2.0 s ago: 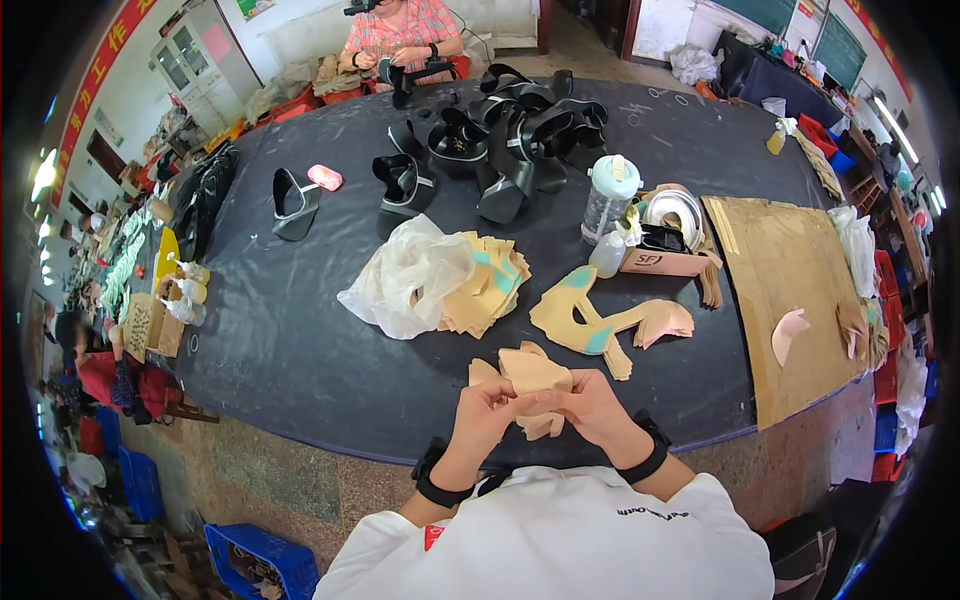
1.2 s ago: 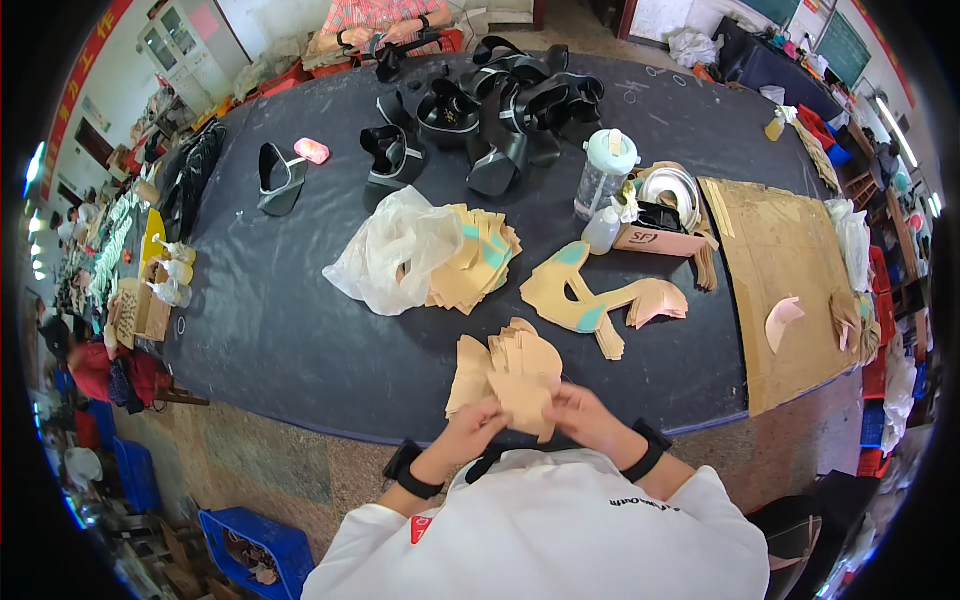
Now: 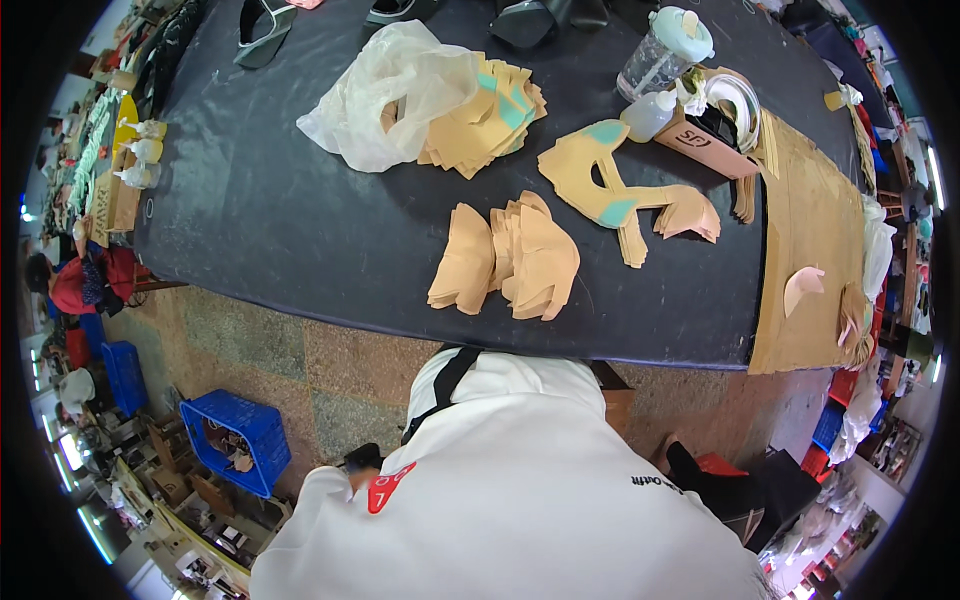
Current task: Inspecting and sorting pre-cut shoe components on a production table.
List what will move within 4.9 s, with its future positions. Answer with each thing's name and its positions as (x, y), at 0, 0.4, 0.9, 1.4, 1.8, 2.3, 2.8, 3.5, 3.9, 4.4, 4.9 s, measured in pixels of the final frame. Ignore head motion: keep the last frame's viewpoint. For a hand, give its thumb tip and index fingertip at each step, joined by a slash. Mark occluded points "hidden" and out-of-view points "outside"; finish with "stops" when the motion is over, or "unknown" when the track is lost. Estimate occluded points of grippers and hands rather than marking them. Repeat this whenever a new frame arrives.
beige shoe lining piece: (465, 259) (465, 259) (465, 259) (465, 259) (469, 253) (458, 281) (440, 268) (526, 268) (511, 305) (522, 313) (516, 310)
left hand: (408, 452)/(415, 449) (399, 409)/(388, 403) (407, 476)/(423, 463) (386, 458)/(375, 461) (462, 275)/(434, 250) (449, 292)/(443, 275) (396, 240)/(389, 234) (410, 255)/(404, 257) (519, 315)/(517, 320) (527, 325)/(524, 324) (521, 329)/(520, 323)
right hand: (649, 426)/(648, 429) (640, 427)/(640, 431) (632, 433)/(632, 437) (639, 349)/(635, 353) (473, 316)/(468, 309) (464, 291)/(464, 285) (466, 282)/(463, 275) (546, 290)/(541, 281) (536, 307)/(524, 295) (548, 320)/(537, 309) (540, 327)/(529, 310)

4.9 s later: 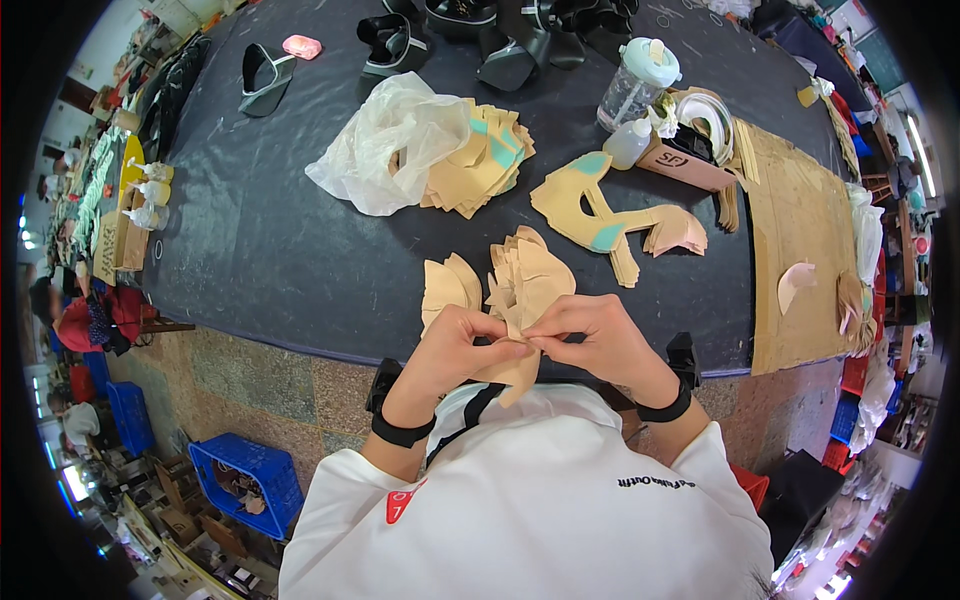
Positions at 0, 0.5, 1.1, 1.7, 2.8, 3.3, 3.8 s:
beige shoe lining piece: (521, 333) (523, 325) (523, 317) (517, 311) (540, 312) (538, 344) (544, 291)
left hand: (525, 348)/(525, 344) (523, 344)/(526, 337) (529, 341)/(532, 330) (526, 331)/(527, 325) (526, 328)/(529, 325) (527, 388)/(533, 377) (441, 295)/(437, 286)
right hand: (542, 345)/(532, 331) (548, 338)/(537, 323) (550, 336)/(540, 322) (543, 329)/(542, 318) (548, 319)/(534, 301) (556, 372)/(532, 351) (556, 287)/(571, 256)

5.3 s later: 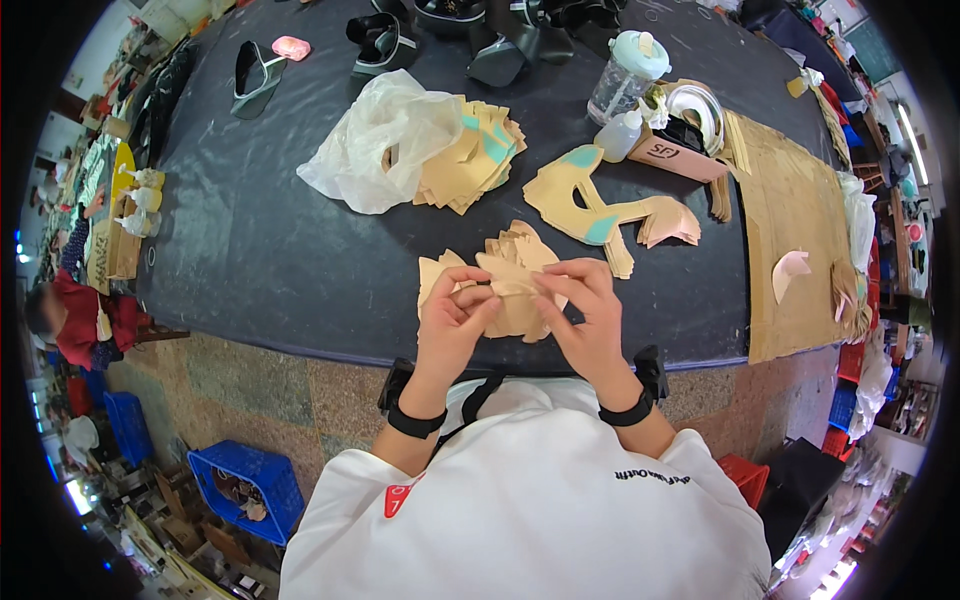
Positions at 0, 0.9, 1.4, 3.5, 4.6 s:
beige shoe lining piece: (510, 294) (533, 304) (542, 319) (536, 278) hidden
beige shoe lining piece: (432, 279) (432, 279) (432, 279) (428, 298) (489, 291)
left hand: (496, 303)/(486, 278) (526, 312)/(508, 277) (533, 330)/(517, 305) (410, 307)/(419, 303) (509, 327)/(486, 305)
right hand: (540, 301)/(544, 275) (540, 313)/(541, 280) (554, 331)/(557, 299) (453, 319)/(448, 303) (520, 323)/(517, 310)

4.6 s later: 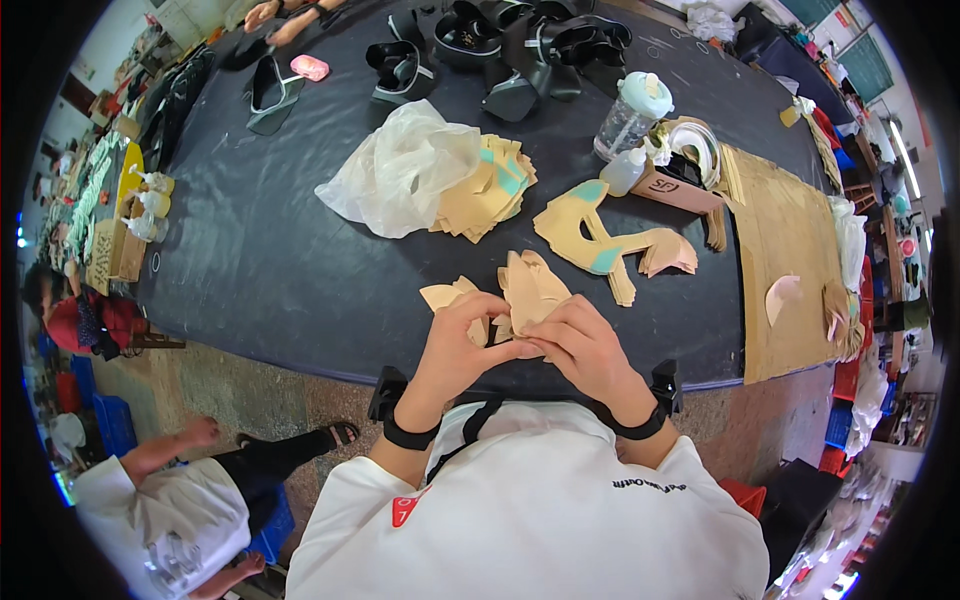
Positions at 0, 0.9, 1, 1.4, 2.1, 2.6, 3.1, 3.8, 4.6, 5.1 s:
beige shoe lining piece: (528, 307) (535, 332) (533, 332) (535, 330) (525, 316) (533, 303) (542, 306) (560, 299) hidden hidden
beige shoe lining piece: (441, 297) (441, 297) (441, 297) (441, 297) (441, 297) (441, 297) (441, 297) (451, 301) (512, 321) (537, 334)
left hand: (528, 346)/(506, 326) (534, 351)/(530, 355) (533, 354)/(529, 355) (533, 355)/(526, 358) (526, 346)/(526, 340) (530, 328)/(532, 315) (530, 343)/(535, 336) (478, 321)/(459, 299) (502, 336)/(492, 308) (505, 325)/(513, 334)
right hand: (539, 343)/(537, 330) (551, 347)/(542, 337) (551, 349)/(541, 338) (551, 353)/(542, 341) (544, 344)/(544, 335) (558, 319)/(538, 314) (563, 329)/(540, 322) (577, 300)/(576, 281) (534, 329)/(533, 319) (549, 327)/(546, 315)

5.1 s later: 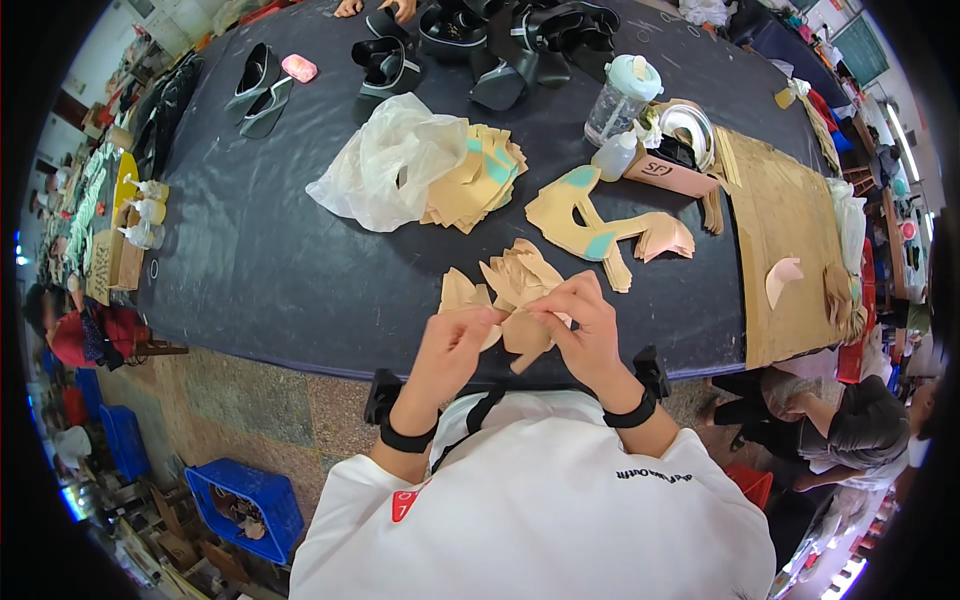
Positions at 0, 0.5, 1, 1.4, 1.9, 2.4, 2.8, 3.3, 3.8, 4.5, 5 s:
beige shoe lining piece: (525, 322) (526, 329) (527, 328) (524, 312) (518, 326) (538, 307) (543, 318) (554, 287) hidden hidden hidden
beige shoe lining piece: (458, 289) (458, 289) (458, 289) (458, 289) (458, 289) (458, 289) (458, 289) (473, 312) (503, 318) (551, 325) (565, 322)
left hand: (493, 315)/(503, 324) (531, 341)/(522, 345) (531, 347)/(530, 344) (534, 343)/(525, 342) (512, 315)/(520, 319) (520, 314)/(521, 309) (520, 339)/(526, 335) (468, 301)/(449, 284) (486, 312)/(482, 305) (538, 348)/(541, 338) (543, 359)/(540, 354)
right hand: (538, 315)/(534, 303) (548, 330)/(535, 318) (544, 340)/(533, 324) (541, 336)/(535, 321) (532, 327)/(522, 309) (539, 321)/(524, 302) (544, 346)/(534, 327) (568, 285)/(574, 264) (517, 318)/(522, 299) (577, 347)/(573, 332) (577, 303)/(550, 296)

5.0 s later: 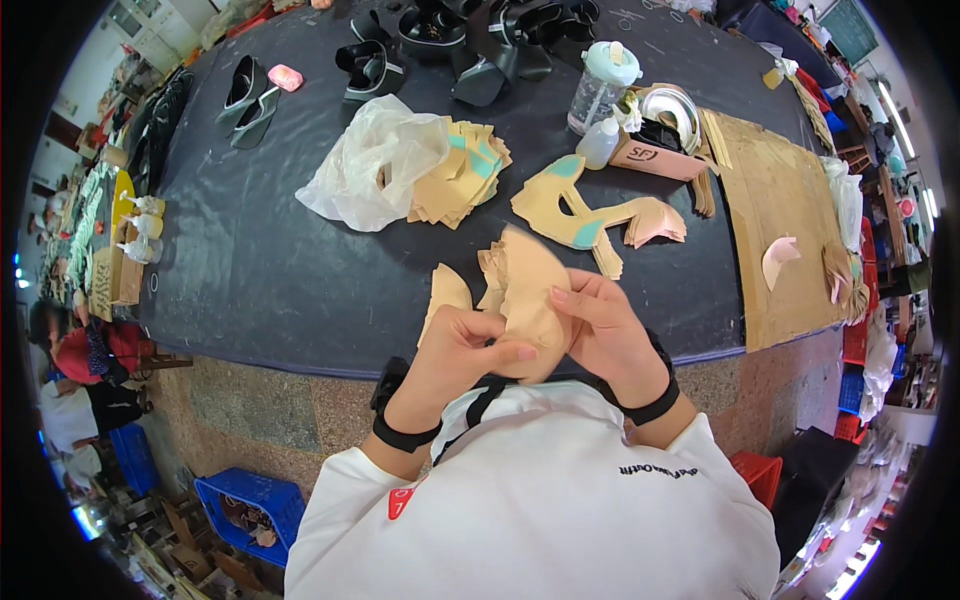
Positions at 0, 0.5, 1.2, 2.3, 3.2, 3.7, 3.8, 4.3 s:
beige shoe lining piece: (534, 304) (522, 316) (512, 299) (526, 292) (524, 269) (524, 269) (524, 269) hidden
beige shoe lining piece: (449, 289) (449, 289) (449, 289) (449, 289) (452, 311) (460, 311) (459, 312) (483, 301)
left hand: (527, 347)/(526, 343) (530, 346)/(529, 336) (521, 345)/(520, 334) (521, 308)/(525, 301) (456, 317)/(433, 320) (456, 322)/(447, 316) (453, 322)/(443, 315) (460, 303)/(470, 315)
right hand: (557, 289)/(531, 284) (547, 335)/(538, 320) (534, 324)/(535, 311) (538, 312)/(527, 293) (526, 319)/(520, 295) (484, 319)/(480, 312) (481, 320)/(488, 316) (514, 301)/(515, 295)

